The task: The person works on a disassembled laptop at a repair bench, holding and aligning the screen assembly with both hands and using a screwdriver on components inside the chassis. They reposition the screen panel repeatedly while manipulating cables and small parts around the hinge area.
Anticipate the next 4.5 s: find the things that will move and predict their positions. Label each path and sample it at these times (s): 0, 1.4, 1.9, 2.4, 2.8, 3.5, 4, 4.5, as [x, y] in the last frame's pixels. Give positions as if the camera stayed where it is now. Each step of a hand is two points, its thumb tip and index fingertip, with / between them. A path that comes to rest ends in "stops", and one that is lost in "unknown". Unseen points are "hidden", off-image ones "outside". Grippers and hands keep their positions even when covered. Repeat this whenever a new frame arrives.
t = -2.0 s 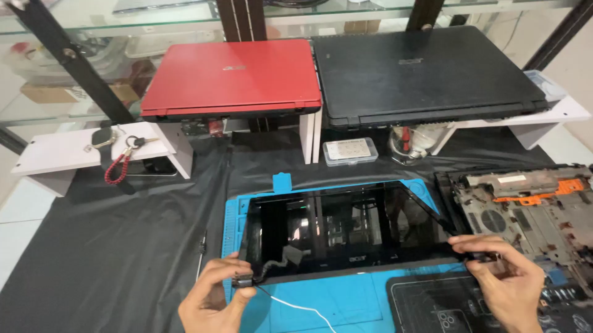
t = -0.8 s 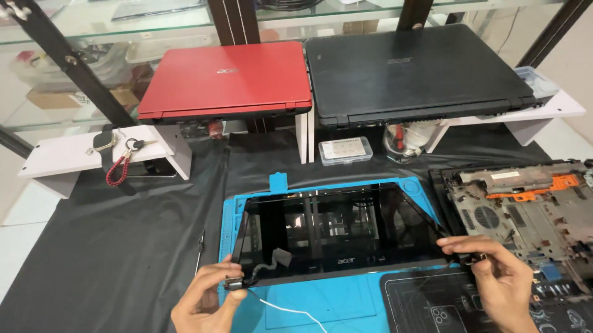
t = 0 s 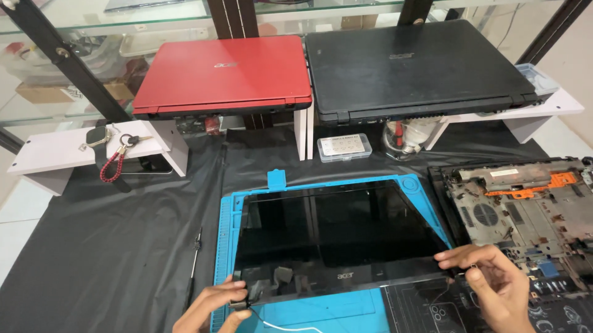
black Acer laptop screen assembly: [329, 236] [328, 244] [328, 244] [327, 241] [327, 239] [325, 237] [315, 238] [317, 240]
right hand: [469, 270]/[462, 264] [437, 295]/[431, 289] [434, 296]/[432, 295] [427, 283]/[426, 276] [429, 277]/[428, 255] [475, 235]/[479, 225] [581, 219]/outside outside

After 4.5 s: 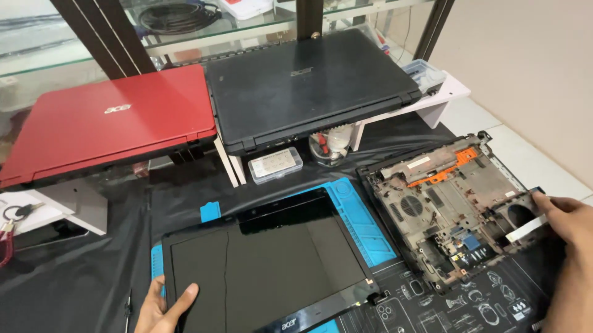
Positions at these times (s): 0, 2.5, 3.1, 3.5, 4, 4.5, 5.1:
black Acer laptop screen assembly: [264, 266] hidden hidden hidden [205, 253] [229, 235] [237, 235]
laptop bottom chassis with orange insert: [456, 203] [335, 293] outside outside [267, 316] stops
right hand: [537, 195]/[548, 203] [403, 281]/[395, 274] [367, 288]/[357, 281] [356, 294]/[358, 282] [344, 244]/[349, 235] [326, 219]/[325, 214] [324, 218]/[325, 214]

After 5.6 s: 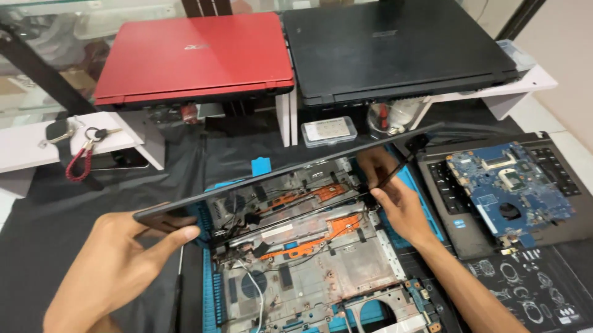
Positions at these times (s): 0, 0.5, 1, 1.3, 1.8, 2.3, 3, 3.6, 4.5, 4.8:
left hand: [191, 232]/[185, 227] [192, 223]/[187, 219] [193, 223]/[187, 222] [191, 224]/[186, 220] [192, 221]/[187, 214] [195, 225]/[193, 216] [194, 225]/[187, 221] [192, 220]/[185, 215] [190, 222]/[187, 212] [183, 225]/[186, 209]
right hand: [374, 192]/[374, 173] [378, 193]/[379, 182] [378, 193]/[377, 182] [378, 194]/[377, 186] [379, 194]/[379, 181] [380, 194]/[380, 184] [377, 195]/[377, 179] [378, 194]/[378, 176] [386, 193]/[393, 185] [299, 258]/[304, 254]

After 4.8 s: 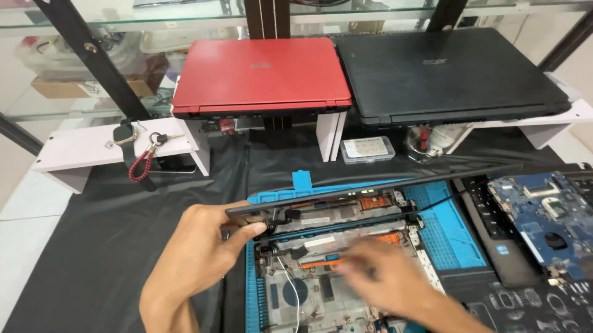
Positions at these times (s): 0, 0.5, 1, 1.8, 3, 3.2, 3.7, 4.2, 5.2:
black Acer laptop screen assembly: [352, 202] [339, 207] [341, 202] [351, 200] [347, 201] [345, 199] [348, 205] [349, 203] [350, 201]
left hand: [259, 225]/[259, 210] [251, 230]/[249, 217] [256, 227]/[248, 223] [260, 224]/[251, 218] [259, 220]/[240, 226] [258, 221]/[243, 225] [258, 229]/[261, 208] [259, 229]/[259, 205] [256, 227]/[259, 204]
right hand: [349, 267]/[353, 264] [264, 276]/[268, 263] [282, 262]/[284, 253] [282, 269]/[278, 258] [281, 279]/[267, 254] [283, 282]/[271, 254] stops

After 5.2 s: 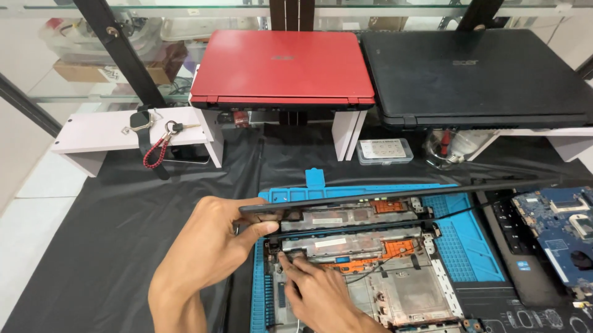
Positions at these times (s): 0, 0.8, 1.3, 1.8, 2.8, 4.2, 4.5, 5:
black Acer laptop screen assembly: [371, 203] [373, 205] [371, 205] [369, 203] [380, 232] [355, 192] [353, 187] [353, 187]
left hand: [272, 224]/[276, 200] [277, 224]/[278, 206] [275, 223]/[275, 205] [270, 220]/[268, 208] [269, 248]/[278, 226] [269, 210]/[263, 209] [267, 208]/[264, 203] [267, 205]/[269, 198]
right hand: [292, 284]/[284, 256] [292, 277]/[285, 255] [293, 276]/[285, 256] [291, 276]/[284, 255] [500, 256]/[520, 244] [434, 207]/[431, 193] [434, 205]/[431, 188] [432, 206]/[432, 184]

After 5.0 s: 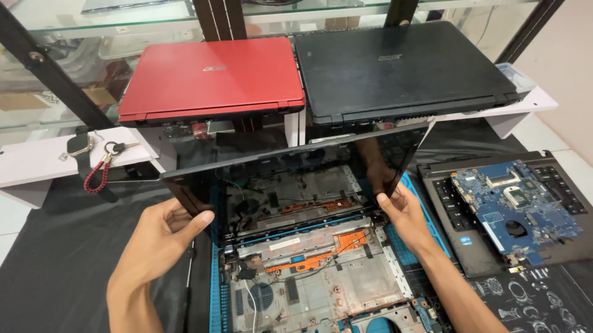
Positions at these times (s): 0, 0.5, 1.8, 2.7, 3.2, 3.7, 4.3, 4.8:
black Acer laptop screen assembly: [298, 187] [296, 182] [301, 199] [335, 174] [336, 171] [338, 172] [335, 163] [333, 162]
laptop bottom chassis with orange insert: [315, 289] [315, 289] [314, 284] [336, 271] stops
slim black-handled screwdriver: [188, 280] [188, 280] [188, 280] [188, 280] [188, 280] [188, 280] [184, 292] [170, 249]
left hand: [209, 215]/[212, 208] [211, 212]/[209, 203] [213, 245]/[206, 232] [244, 213]/[245, 200] [234, 226]/[239, 205] [181, 230]/[189, 215] [186, 305]/[172, 308] [167, 260]/[161, 261]
right hand: [378, 196]/[378, 174] [376, 199]/[376, 174] [374, 205]/[379, 173] [403, 197]/[409, 166] [401, 199]/[406, 172] [402, 199]/[406, 174] [401, 199]/[401, 180] [399, 201]/[405, 181]

